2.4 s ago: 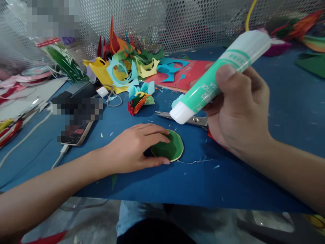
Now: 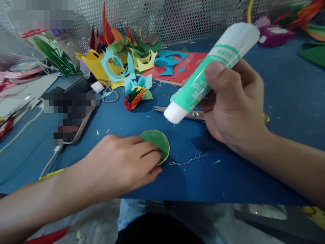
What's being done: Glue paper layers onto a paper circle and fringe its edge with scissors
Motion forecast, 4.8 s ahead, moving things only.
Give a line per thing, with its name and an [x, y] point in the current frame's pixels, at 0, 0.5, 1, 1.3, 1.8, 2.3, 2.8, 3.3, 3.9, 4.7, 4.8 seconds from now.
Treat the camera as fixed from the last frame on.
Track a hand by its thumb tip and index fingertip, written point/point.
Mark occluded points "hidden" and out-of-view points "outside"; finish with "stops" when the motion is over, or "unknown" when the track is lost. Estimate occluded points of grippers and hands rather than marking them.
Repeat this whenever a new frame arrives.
green and white glue stick: [211, 73] [211, 73] [189, 134] [181, 136] [163, 142] [156, 138] [216, 72] [215, 80] [214, 85] stops
green layered paper circle: [154, 147] [155, 148] [155, 150] [153, 151] [150, 153] [152, 151] [153, 149] stops
right hand: [199, 66]/[208, 75] [196, 71]/[208, 73] [171, 150]/[173, 129] [167, 154]/[168, 131] [153, 160]/[149, 138] [148, 159]/[144, 139] [195, 83]/[211, 67] [188, 92]/[212, 75] [186, 97]/[208, 79] [185, 98]/[204, 82] [184, 98]/[203, 84]

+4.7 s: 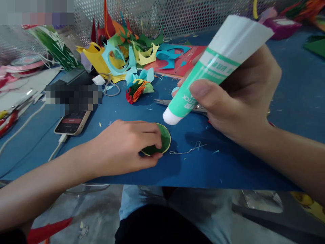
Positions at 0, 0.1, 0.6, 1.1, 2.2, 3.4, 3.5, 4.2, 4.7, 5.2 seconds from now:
green and white glue stick: [213, 70] [214, 70] [199, 95] [177, 130] [198, 83] [212, 71] [212, 71] [192, 94] [196, 89] [194, 90]
green layered paper circle: [155, 140] [156, 140] [155, 139] [150, 141] [157, 139] [146, 126] [145, 126] [146, 132] [148, 136] [148, 136]
left hand: [159, 152]/[157, 152] [158, 151]/[157, 154] [153, 144]/[151, 150] [155, 136]/[157, 136] [170, 142]/[159, 132] [156, 137]/[153, 124] [155, 136]/[152, 126] [153, 136]/[152, 140] [141, 111]/[150, 107] unknown
right hand: [186, 84]/[204, 67] [184, 84]/[203, 70] [173, 113]/[183, 89] [160, 148]/[164, 125] [175, 98]/[185, 82] [190, 81]/[203, 66] [189, 83]/[205, 66] [173, 110]/[181, 89] [175, 105]/[180, 90] [175, 101]/[183, 84]

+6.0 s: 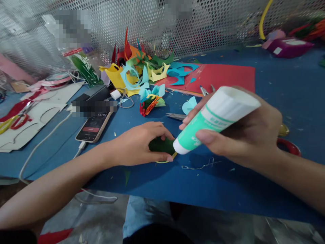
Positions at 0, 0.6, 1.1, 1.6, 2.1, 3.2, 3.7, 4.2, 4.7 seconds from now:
green and white glue stick: [211, 120] [207, 130] [186, 150] [227, 85] [219, 100] [216, 103] [217, 103] [194, 136] [188, 136]
left hand: [171, 156]/[172, 144] [174, 156]/[166, 151] [162, 153]/[167, 149] [171, 150]/[164, 147] [176, 168]/[165, 146] [166, 155]/[168, 151] [174, 157]/[170, 155] [168, 153]/[167, 151] [164, 152]/[167, 149]
right hand: [189, 133]/[196, 114] [181, 143]/[192, 125] [167, 165]/[170, 140] [209, 96]/[212, 86] [197, 108]/[210, 93] [194, 112]/[201, 93] [193, 111]/[199, 90] [178, 150]/[182, 133] [173, 152]/[177, 138]

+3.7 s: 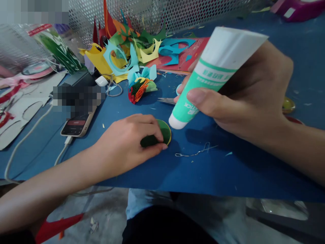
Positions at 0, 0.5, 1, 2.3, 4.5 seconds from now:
green and white glue stick: [212, 75] [185, 121] [178, 122] [207, 82] [207, 85]
left hand: [166, 146]/[162, 144] [159, 142]/[159, 141] [155, 142]/[158, 138] [155, 153]/[156, 140] unknown
right hand: [182, 90]/[189, 61] [168, 139]/[170, 119] [162, 141]/[164, 125] [179, 99]/[183, 64] [177, 101]/[199, 66]

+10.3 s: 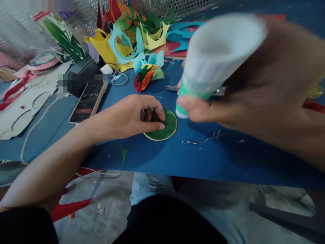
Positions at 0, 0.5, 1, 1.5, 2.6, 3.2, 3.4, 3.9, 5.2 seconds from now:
green and white glue stick: hidden [231, 51] hidden hidden hidden hidden hidden hidden [169, 113]
left hand: [162, 125]/[164, 122] [172, 132]/[162, 122] [164, 144]/[163, 124] [156, 139]/[171, 125] [169, 130]/[168, 121] [156, 141]/[166, 133] [165, 141]/[164, 132] [166, 138]/[167, 137] unknown

